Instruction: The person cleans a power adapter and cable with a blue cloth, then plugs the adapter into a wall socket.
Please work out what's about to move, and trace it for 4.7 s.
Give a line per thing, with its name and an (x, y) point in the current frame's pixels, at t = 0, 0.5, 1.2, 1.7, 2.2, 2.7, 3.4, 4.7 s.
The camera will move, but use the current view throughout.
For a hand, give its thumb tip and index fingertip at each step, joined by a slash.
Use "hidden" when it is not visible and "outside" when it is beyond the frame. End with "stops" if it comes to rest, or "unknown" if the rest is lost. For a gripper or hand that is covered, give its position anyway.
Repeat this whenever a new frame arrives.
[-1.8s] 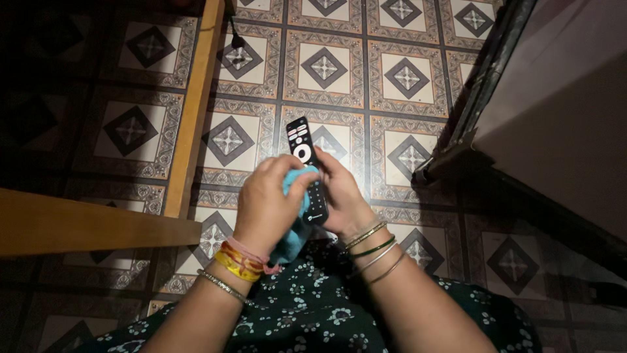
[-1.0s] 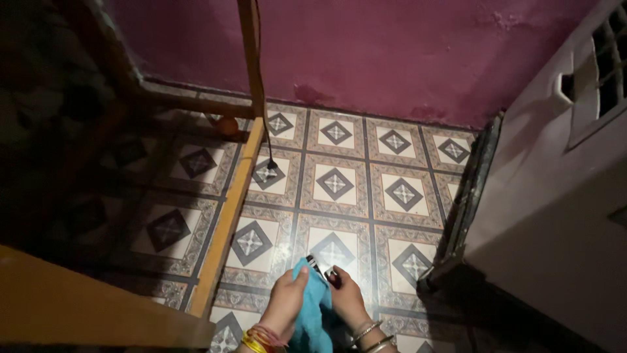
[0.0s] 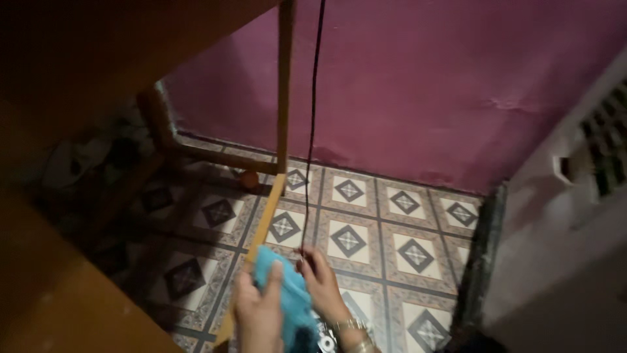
blue cloth: (290, 299) (361, 299) (387, 281) (341, 321) (387, 352) (391, 334) outside (420, 335)
black power cable with plug: (312, 147) (347, 202) (401, 321) (369, 235) (451, 264) (470, 245) (499, 343) outside
left hand: (277, 265)/(262, 258) (363, 286)/(348, 284) (341, 230)/(335, 237) (323, 244)/(314, 244) outside outside/(396, 343) (370, 341)/(375, 335) outside/(443, 321)
right hand: (303, 264)/(300, 253) (362, 335)/(353, 315) (371, 316)/(363, 320) (367, 332)/(357, 337) (402, 310)/(392, 294) (412, 312)/(409, 299) (390, 352)/(398, 323) (443, 327)/(445, 305)

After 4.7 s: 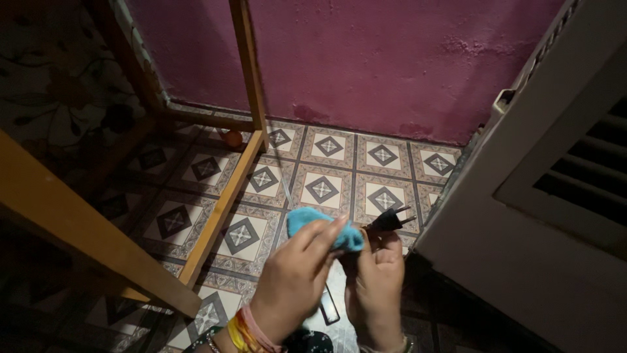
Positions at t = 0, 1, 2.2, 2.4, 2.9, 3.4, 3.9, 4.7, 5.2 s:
blue cloth: (323, 229) (293, 252) (305, 249) (292, 234) (290, 214) (301, 179) (294, 131) (299, 298) (336, 213)
black power cable with plug: (377, 225) (335, 226) (289, 155) (311, 221) (273, 102) (285, 75) (297, 152) (320, 120) (297, 130)
left hand: (335, 253)/(341, 218) (296, 233)/(302, 219) (300, 189)/(300, 192) (304, 172)/(301, 168) (287, 153)/(287, 149) (302, 119)/(301, 123) (275, 45)/(278, 59) (322, 230)/(325, 206) (325, 239)/(336, 212)
right hand: (360, 234)/(368, 219) (374, 225)/(367, 224) (318, 247)/(316, 243) (318, 243)/(317, 241) (321, 241)/(318, 228) (317, 241)/(312, 241) (319, 245)/(313, 239) (332, 233)/(324, 230) (334, 233)/(323, 225)

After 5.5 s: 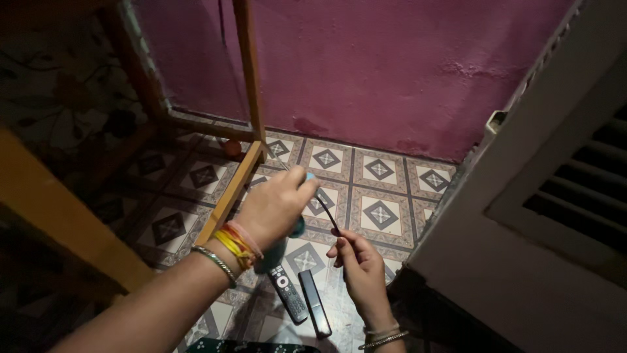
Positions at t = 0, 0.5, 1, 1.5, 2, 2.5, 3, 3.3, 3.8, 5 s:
blue cloth: (282, 243) (342, 217) (350, 239) (334, 214) (346, 239) (309, 276) (312, 292) (312, 287) (348, 236) (308, 250)
black power cable with plug: (324, 208) (318, 138) (322, 144) (300, 162) (299, 177) (303, 178) (317, 154) (304, 161) (305, 154) (300, 157)
left hand: (304, 203)/(316, 180) (331, 239)/(341, 212) (334, 260)/(350, 232) (325, 236)/(336, 209) (329, 251)/(347, 228) (322, 243)/(339, 216) (331, 260)/(348, 235) (336, 242)/(341, 227) (341, 247)/(347, 233) (315, 226)/(324, 210)
right hand: (341, 241)/(334, 231) (335, 247)/(330, 226) (339, 246)/(338, 224) (340, 244)/(332, 225) (345, 251)/(336, 228) (346, 254)/(336, 221) (352, 258)/(342, 216) (340, 261)/(328, 222) (343, 259)/(330, 218) (330, 247)/(326, 228)

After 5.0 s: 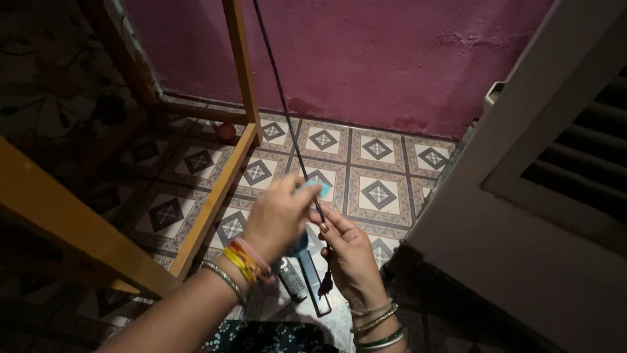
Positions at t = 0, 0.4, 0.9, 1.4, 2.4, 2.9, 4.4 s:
blue cloth: (304, 230) (332, 210) (310, 270) (317, 274) (323, 270) (318, 268) (319, 245)
black power cable with plug: (293, 137) (307, 134) (299, 138) (303, 138) (311, 138) (311, 142) (294, 111)
left hand: (310, 207)/(319, 190) (320, 220)/(333, 202) (321, 223)/(331, 199) (323, 227)/(337, 206) (332, 214)/(336, 201) (332, 208)/(331, 197) (323, 210)/(316, 199)
right hand: (326, 227)/(321, 209) (330, 222)/(323, 215) (333, 223)/(331, 215) (336, 223)/(337, 215) (331, 225)/(328, 211) (330, 220)/(326, 214) (331, 223)/(321, 226)

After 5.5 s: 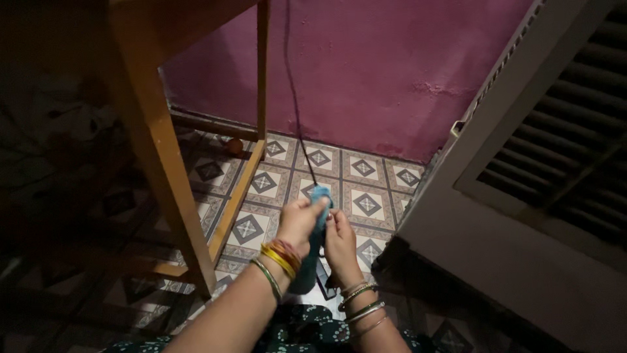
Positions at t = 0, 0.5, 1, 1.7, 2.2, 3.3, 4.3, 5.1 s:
blue cloth: (313, 240) (307, 226) (303, 262) (292, 236) (292, 233) (297, 226) (300, 239) (302, 237)
black power cable with plug: (299, 132) (285, 135) (292, 121) (276, 97) (285, 101) (273, 107) (279, 107) (284, 67)
left hand: (323, 196)/(324, 201) (312, 177)/(314, 184) (317, 194)/(319, 200) (294, 173)/(293, 183) (300, 185)/(298, 197) (308, 187)/(303, 196) (311, 190)/(305, 203) (305, 181)/(302, 197)
right hand: (328, 216)/(322, 217) (322, 216)/(317, 215) (320, 213)/(317, 212) (314, 228)/(312, 222) (312, 230)/(308, 228) (318, 231)/(313, 226) (317, 233)/(311, 229) (320, 239)/(314, 237)

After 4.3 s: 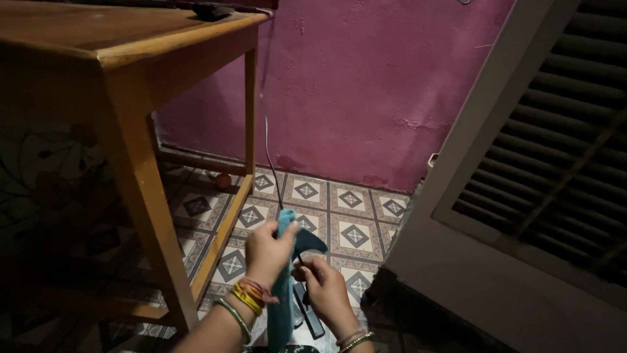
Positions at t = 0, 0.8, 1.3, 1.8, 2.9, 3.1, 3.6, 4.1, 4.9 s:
blue cloth: (286, 275) (287, 273) (284, 260) (279, 285) (291, 225) (295, 229) (302, 216) (311, 224) (293, 192)
black power cable with plug: (267, 149) (273, 115) (260, 146) (279, 153) (267, 177) (268, 156) (289, 136) (290, 128) (289, 171)
left hand: (297, 226)/(291, 238) (291, 218)/(288, 233) (283, 206)/(280, 221) (299, 230)/(293, 232) (293, 194)/(293, 203) (297, 199)/(299, 205) (302, 194)/(291, 180) (308, 212)/(326, 190) (290, 146)/(296, 136)
right hand: (303, 269)/(297, 265) (306, 275)/(300, 273) (307, 272)/(303, 270) (295, 257)/(292, 259) (291, 246)/(290, 241) (296, 243)/(295, 239) (301, 237)/(300, 231) (313, 231)/(308, 225) (312, 232)/(304, 229)

